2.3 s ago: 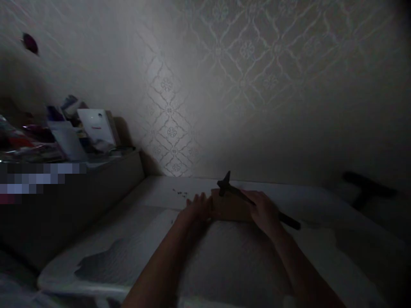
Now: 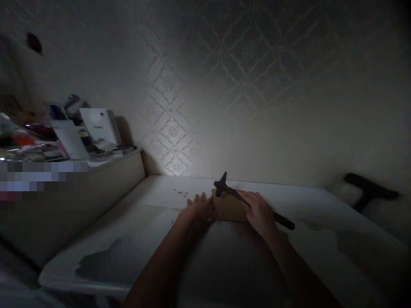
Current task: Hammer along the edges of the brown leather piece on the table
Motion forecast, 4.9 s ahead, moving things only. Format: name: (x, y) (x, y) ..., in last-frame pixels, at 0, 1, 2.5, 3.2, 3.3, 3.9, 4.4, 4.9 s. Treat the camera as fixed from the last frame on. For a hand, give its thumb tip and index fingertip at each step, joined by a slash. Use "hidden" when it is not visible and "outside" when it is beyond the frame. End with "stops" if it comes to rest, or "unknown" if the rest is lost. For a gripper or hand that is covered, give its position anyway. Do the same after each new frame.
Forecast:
hammer with black handle: (249, 204) (256, 206) (281, 215) (281, 215) (281, 215) (281, 215) (280, 213) (269, 201)
left hand: (221, 217)/(213, 196) (221, 216)/(213, 196) (183, 196)/(183, 195) (218, 194)/(218, 196) (219, 195)/(219, 198) (220, 201)/(221, 202) (220, 202)/(220, 202) unknown
right hand: (248, 203)/(235, 192) (253, 204)/(241, 192) (254, 200)/(250, 192) (229, 215)/(225, 203) (229, 215)/(225, 204) (229, 215)/(224, 207) (269, 206)/(269, 198) (264, 199)/(258, 188)

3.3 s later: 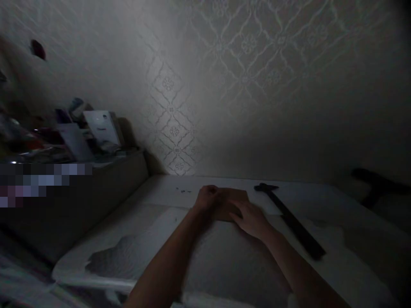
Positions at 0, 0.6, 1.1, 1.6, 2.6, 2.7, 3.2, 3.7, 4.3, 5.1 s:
hammer with black handle: (284, 211) (284, 211) (284, 210) (273, 198) (257, 202) (257, 201) (257, 201) (256, 201) (251, 202) (251, 203)
right hand: (232, 213)/(228, 202) (232, 213)/(227, 205) (273, 203)/(273, 196) (267, 197)/(261, 186) (253, 202)/(239, 191) (253, 201)/(240, 191) (253, 201)/(240, 191) stops

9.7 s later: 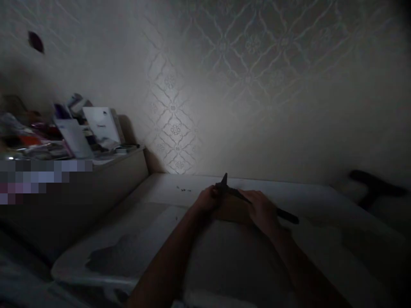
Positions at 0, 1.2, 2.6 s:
left hand: (218, 203)/(221, 192) (218, 203)/(221, 192) (215, 208)/(213, 195)

